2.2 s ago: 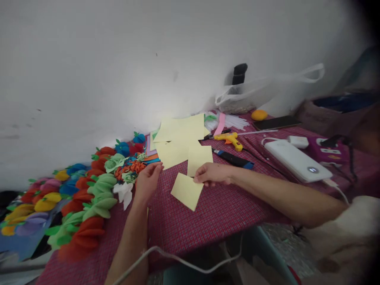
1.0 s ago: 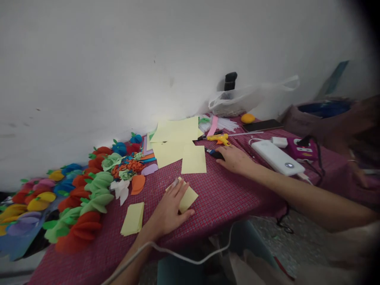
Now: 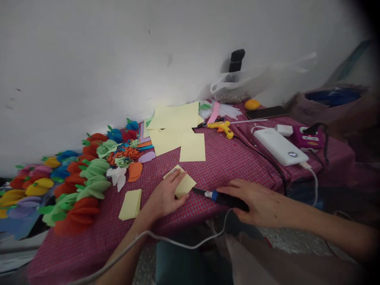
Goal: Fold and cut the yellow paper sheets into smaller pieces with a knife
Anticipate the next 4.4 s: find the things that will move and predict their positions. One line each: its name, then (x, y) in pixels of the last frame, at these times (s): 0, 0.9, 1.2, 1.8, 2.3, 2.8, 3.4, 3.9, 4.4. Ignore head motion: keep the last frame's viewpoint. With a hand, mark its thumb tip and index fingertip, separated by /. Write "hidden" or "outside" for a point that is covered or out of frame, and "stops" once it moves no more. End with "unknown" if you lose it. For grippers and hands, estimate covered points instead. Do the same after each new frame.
black and blue utility knife: (226, 199) (221, 198) (215, 195) (220, 191) (217, 187) (211, 185) (215, 183) (210, 181) (210, 178)
left hand: (186, 194)/(187, 173) (183, 184)/(188, 173) (187, 187)/(189, 172) (187, 187)/(187, 171) (187, 187)/(187, 171) (187, 187)/(187, 170) (182, 183)/(183, 167) stops
right hand: (238, 208)/(218, 190) (230, 206)/(213, 190) (224, 202)/(209, 187) (229, 198)/(212, 184) (224, 194)/(208, 180) (218, 191)/(204, 179) (221, 189)/(207, 176) (215, 187)/(202, 175) (215, 184)/(202, 173)

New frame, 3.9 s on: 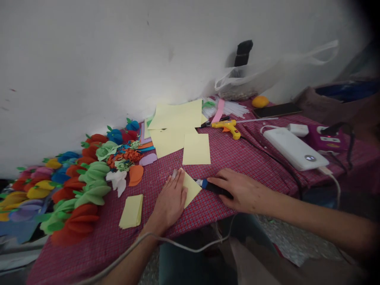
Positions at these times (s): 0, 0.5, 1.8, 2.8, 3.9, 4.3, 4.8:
folded yellow paper piece: (191, 188) (191, 188) (191, 188) (190, 189) (186, 187) (185, 169) (183, 162)
black and blue utility knife: (216, 188) (217, 186) (208, 179) (217, 169) (219, 150) (226, 151) (226, 151)
left hand: (186, 189)/(185, 172) (185, 189)/(185, 171) (185, 189)/(184, 170) (185, 190)/(184, 170) (180, 183)/(177, 177) (180, 163)/(180, 163) (167, 154)/(175, 156)
right hand: (222, 195)/(207, 181) (222, 191)/(207, 178) (213, 185)/(201, 175) (221, 176)/(212, 163) (221, 156)/(219, 148) (182, 165)/(189, 161) (184, 155)/(184, 160)

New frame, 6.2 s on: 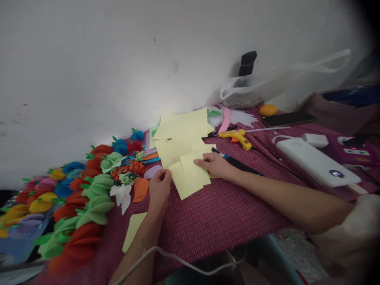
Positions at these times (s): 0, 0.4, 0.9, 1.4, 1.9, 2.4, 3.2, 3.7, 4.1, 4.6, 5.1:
folded yellow paper piece: (195, 169) (195, 165) (193, 178) (192, 180) (191, 179) (189, 178) (186, 170) (187, 180) (185, 183) (188, 184) (192, 191)
small yellow paper rectangle: (182, 182) (187, 167) stops
left hand: (171, 171)/(172, 174) (172, 168)/(174, 167) (186, 176)/(190, 175) (185, 175)/(189, 174) (180, 175)/(187, 170) (190, 179)/(185, 168) (180, 172)/(183, 170) (184, 174)/(182, 169) (187, 176)/(187, 177) (187, 177)/(189, 175) (192, 180)/(195, 181)
right hand: (195, 161)/(195, 167) (196, 157)/(196, 163) (193, 173)/(188, 172) (197, 171)/(191, 175) (199, 173)/(190, 176) (199, 173)/(188, 169) (192, 169)/(198, 177) (191, 178)/(202, 183) (192, 182)/(201, 187) (191, 180)/(200, 185) (195, 181)/(202, 185)

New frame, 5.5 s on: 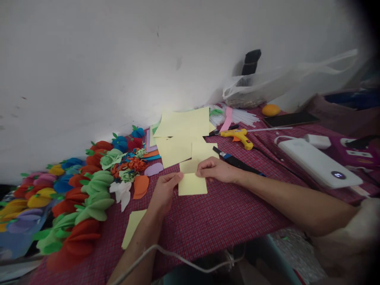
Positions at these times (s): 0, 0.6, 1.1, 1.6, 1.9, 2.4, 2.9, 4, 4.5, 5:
folded yellow paper piece: (192, 184) (192, 177) (186, 173) (185, 175) (186, 180) (189, 183) (192, 190) (192, 188) (198, 196) (186, 203)
left hand: (185, 174)/(190, 177) (196, 185)/(196, 190) (191, 179)/(192, 185) (189, 177)/(190, 173) (190, 177)/(192, 177) (188, 175)/(192, 177) (192, 178)/(194, 182) (189, 179)/(191, 184) (194, 186)/(195, 191) (180, 196)/(184, 202)
right hand: (197, 175)/(202, 181) (196, 170)/(202, 175) (195, 171)/(202, 181) (195, 181)/(200, 185) (195, 174)/(200, 182) (196, 175)/(197, 178) (195, 179)/(197, 181) (195, 176)/(199, 181) (197, 184)/(201, 188) (197, 184)/(201, 187)

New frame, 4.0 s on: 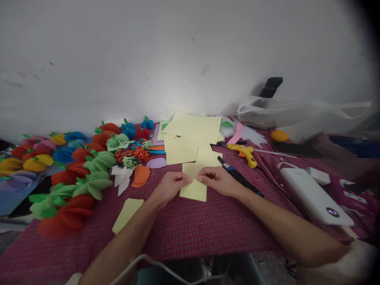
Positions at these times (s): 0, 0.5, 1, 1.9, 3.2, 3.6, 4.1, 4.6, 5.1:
folded yellow paper piece: (194, 189) (197, 198) (185, 202) (185, 220) (192, 219) (196, 202) (197, 194) (194, 194) (195, 198)
left hand: (193, 180)/(192, 185) (196, 187)/(195, 193) (182, 193)/(183, 200) (174, 216)/(175, 226) (187, 210)/(189, 210) (175, 202)/(175, 208) (193, 185)/(190, 188) (187, 187)/(185, 190) (190, 190)/(188, 192)
right hand: (199, 178)/(201, 184) (199, 187)/(202, 191) (201, 186)/(202, 190) (197, 195)/(200, 200) (190, 206)/(189, 208) (197, 188)/(197, 191) (195, 182)/(195, 184) (199, 181)/(199, 184) (196, 184)/(195, 187)

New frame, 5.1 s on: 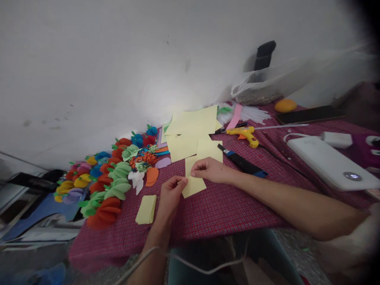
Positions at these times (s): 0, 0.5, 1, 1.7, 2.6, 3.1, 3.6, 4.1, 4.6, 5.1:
folded yellow paper piece: (194, 186) (198, 186) (197, 188) (183, 191) (188, 201) (141, 206) (145, 208) stops
left hand: (187, 180)/(187, 182) (184, 184)/(184, 188) (188, 183)/(190, 185) (173, 190)/(176, 192) (183, 196)/(186, 197) (133, 209)/(133, 206) (138, 211)/(137, 209) (148, 212)/(141, 196) (166, 210)/(156, 192) (197, 180)/(195, 183)
right hand: (191, 174)/(193, 177) (195, 174)/(196, 177) (194, 176)/(195, 179) (198, 173)/(199, 177) (190, 185)/(193, 189) (193, 187)/(195, 190) (194, 187)/(195, 190) (195, 169)/(195, 173) (201, 165)/(198, 156) (199, 166)/(196, 154)

